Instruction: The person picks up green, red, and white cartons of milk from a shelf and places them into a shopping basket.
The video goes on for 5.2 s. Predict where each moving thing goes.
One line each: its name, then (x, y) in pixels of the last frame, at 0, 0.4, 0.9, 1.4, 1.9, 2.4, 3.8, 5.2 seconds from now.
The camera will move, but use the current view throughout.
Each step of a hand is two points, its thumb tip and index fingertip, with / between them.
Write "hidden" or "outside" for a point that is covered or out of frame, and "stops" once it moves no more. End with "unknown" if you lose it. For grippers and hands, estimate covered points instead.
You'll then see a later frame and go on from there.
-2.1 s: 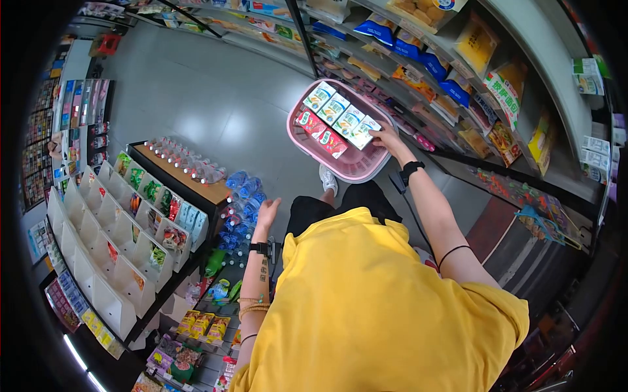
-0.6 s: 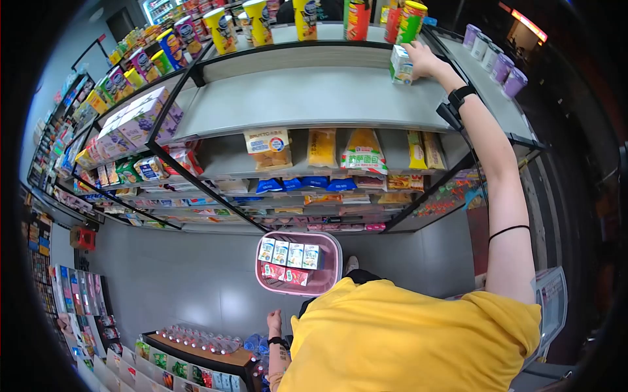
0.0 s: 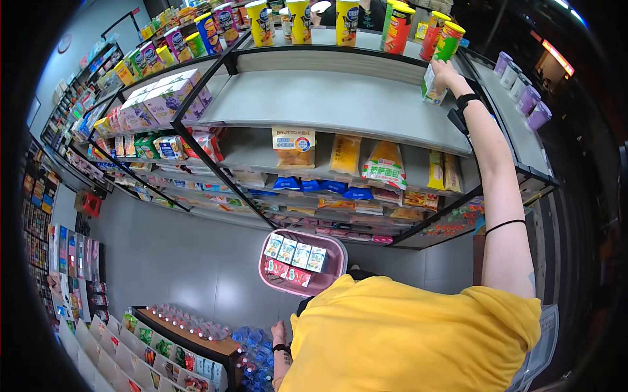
white milk carton with blue and green print: (430, 86) (431, 90) (328, 253) (304, 312) (295, 311) (257, 341) (247, 332) (299, 277)
white milk carton with blue and green print: (438, 83) (438, 85) (344, 261) (321, 313) (319, 295) (282, 277) (275, 267) (275, 267)
left hand: (282, 319)/(283, 322) (272, 305)/(273, 306) (278, 298)/(282, 284) (313, 321)/(318, 303) (304, 313)/(294, 303) (256, 337)/(253, 332) (241, 331)/(243, 324) (262, 363)/(263, 366)
right hand: (442, 96)/(434, 64) (437, 96)/(438, 67) (346, 285)/(339, 237) (319, 322)/(307, 290) (321, 307)/(315, 285) (281, 287)/(279, 267) (259, 330)/(250, 319) (300, 281)/(301, 278)

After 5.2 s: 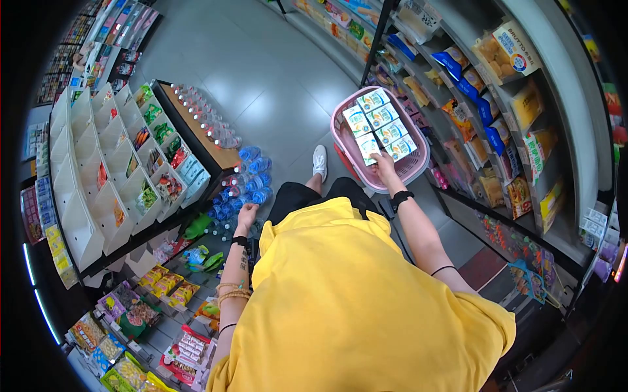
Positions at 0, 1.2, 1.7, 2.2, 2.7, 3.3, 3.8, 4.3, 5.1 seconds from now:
pair of white milk cartons with blue tops: (594, 227) (594, 227) (594, 227) (592, 220) (549, 187) (328, 174) (352, 169) (376, 196) (374, 187)
left hand: (257, 205)/(255, 207) (288, 178)/(285, 179) (302, 160)/(298, 161) (301, 184)/(296, 185) (311, 168)/(311, 166) (318, 171)/(328, 161) (346, 154)/(355, 157) (384, 201)/(382, 175) (383, 198)/(379, 171)
right hand: (370, 155)/(371, 152) (451, 175)/(445, 176) (590, 256)/(616, 231) (592, 241)/(606, 215) (542, 217)/(571, 187) (326, 175)/(332, 139) (353, 160)/(364, 146) (388, 186)/(389, 177) (394, 178)/(388, 170)

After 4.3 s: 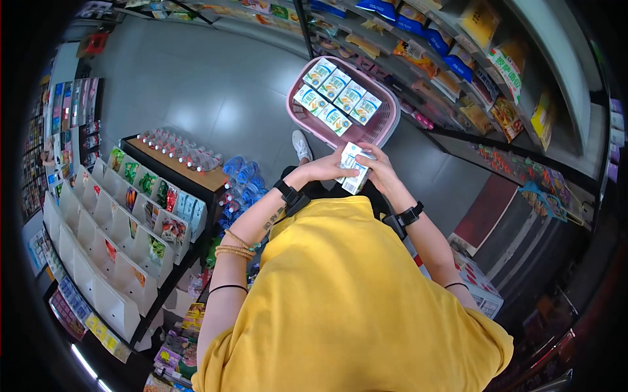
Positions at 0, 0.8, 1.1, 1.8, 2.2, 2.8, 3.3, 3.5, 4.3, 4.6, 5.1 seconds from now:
pair of white milk cartons with blue tops: (354, 168) (350, 161) (351, 165) (369, 137) (358, 134) (356, 132) stops
left hand: (358, 173)/(351, 146) (356, 171)/(346, 143) (357, 179)/(345, 145) (279, 188)/(271, 183) (271, 225)/(267, 224) (270, 228)/(269, 228) (270, 229)/(268, 229) (270, 228)/(269, 228) (270, 229)/(268, 228) (272, 234)/(270, 233) (271, 236)/(269, 235)
right hand: (358, 156)/(358, 146) (360, 146)/(353, 140) (355, 160)/(348, 148) (367, 143)/(377, 125) (356, 144)/(366, 126) (351, 142)/(364, 129) (351, 144)/(364, 133) (351, 143)/(364, 131) (349, 142)/(360, 130) stops

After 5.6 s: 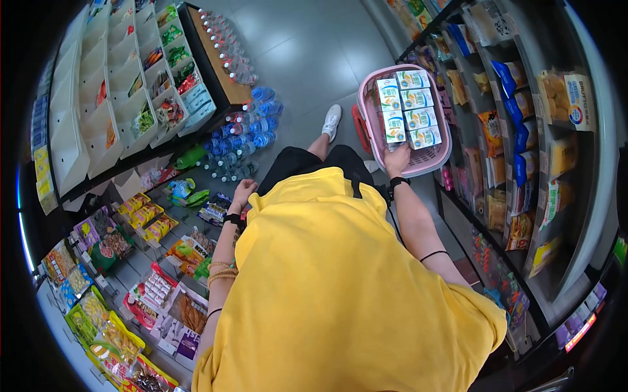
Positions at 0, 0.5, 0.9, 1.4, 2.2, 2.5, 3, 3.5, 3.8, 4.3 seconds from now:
left hand: (256, 183)/(253, 181) (259, 179)/(257, 177) (258, 183)/(256, 181) (262, 181)/(260, 179) (255, 189)/(254, 186) (257, 187)/(255, 184) (259, 185)/(257, 182) (271, 168)/(268, 165) (279, 164)/(276, 160) (291, 164)/(288, 160)
right hand: (388, 149)/(404, 144) (389, 152)/(402, 146) (391, 154)/(397, 148) (395, 159)/(396, 151) (387, 157)/(395, 151) (390, 159)/(395, 153) (386, 144)/(386, 144) (482, 367)/(465, 361) (464, 384)/(455, 380) (472, 350)/(476, 336)

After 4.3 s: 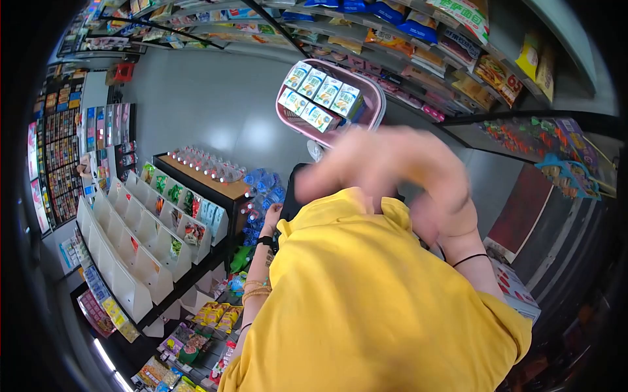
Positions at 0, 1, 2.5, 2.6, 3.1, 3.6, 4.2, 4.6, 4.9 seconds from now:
white milk carton with blue and yellow print: (344, 100) (344, 100) (344, 100) (344, 100) (326, 92) (344, 121) (367, 166) (348, 175) (347, 171)
white milk carton with blue and yellow print: (328, 92) (328, 92) (328, 92) (328, 92) (328, 92) (331, 106) (343, 156) (333, 165) (335, 159)
left hand: (284, 207)/(283, 206) (295, 194)/(293, 194) (307, 235)/(307, 236) (306, 236)/(306, 237) (293, 233)/(293, 233) (270, 197)/(268, 195) (325, 147)/(342, 148) (348, 165)/(354, 158) (347, 158)/(356, 157)
right hand: (409, 244)/(354, 212) (416, 162)/(416, 161) (325, 107)/(326, 80) (325, 107)/(327, 81) (326, 108)/(326, 82) (329, 115)/(332, 96) (350, 191)/(343, 143) (344, 200)/(338, 155) (340, 197)/(340, 146)

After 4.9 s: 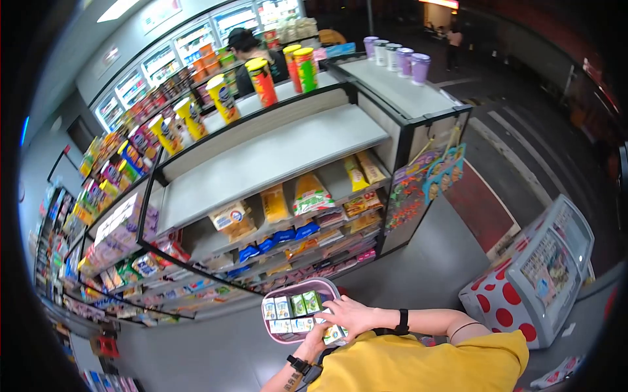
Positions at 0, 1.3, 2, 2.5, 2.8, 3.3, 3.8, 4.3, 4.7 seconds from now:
white milk carton with blue and yellow print: (339, 327) (322, 193) (312, 141) stops
white milk carton with blue and yellow print: (329, 328) (297, 316) (293, 326) (298, 315) (312, 304) (300, 173) (303, 112) (306, 131) (304, 132)
left hand: (334, 323)/(338, 318) (292, 309)/(294, 303) (287, 317)/(287, 312) (298, 311)/(296, 302) (315, 306)/(304, 294) (283, 320)/(282, 321) (299, 371)/(301, 373) stops
right hand: (345, 337)/(320, 316) (316, 209)/(314, 168) (311, 149)/(304, 126) (303, 216)/(299, 195) (312, 308)/(295, 288) (305, 185)/(299, 156) (303, 117)/(293, 102) (305, 125)/(298, 123) (290, 135)/(300, 126)

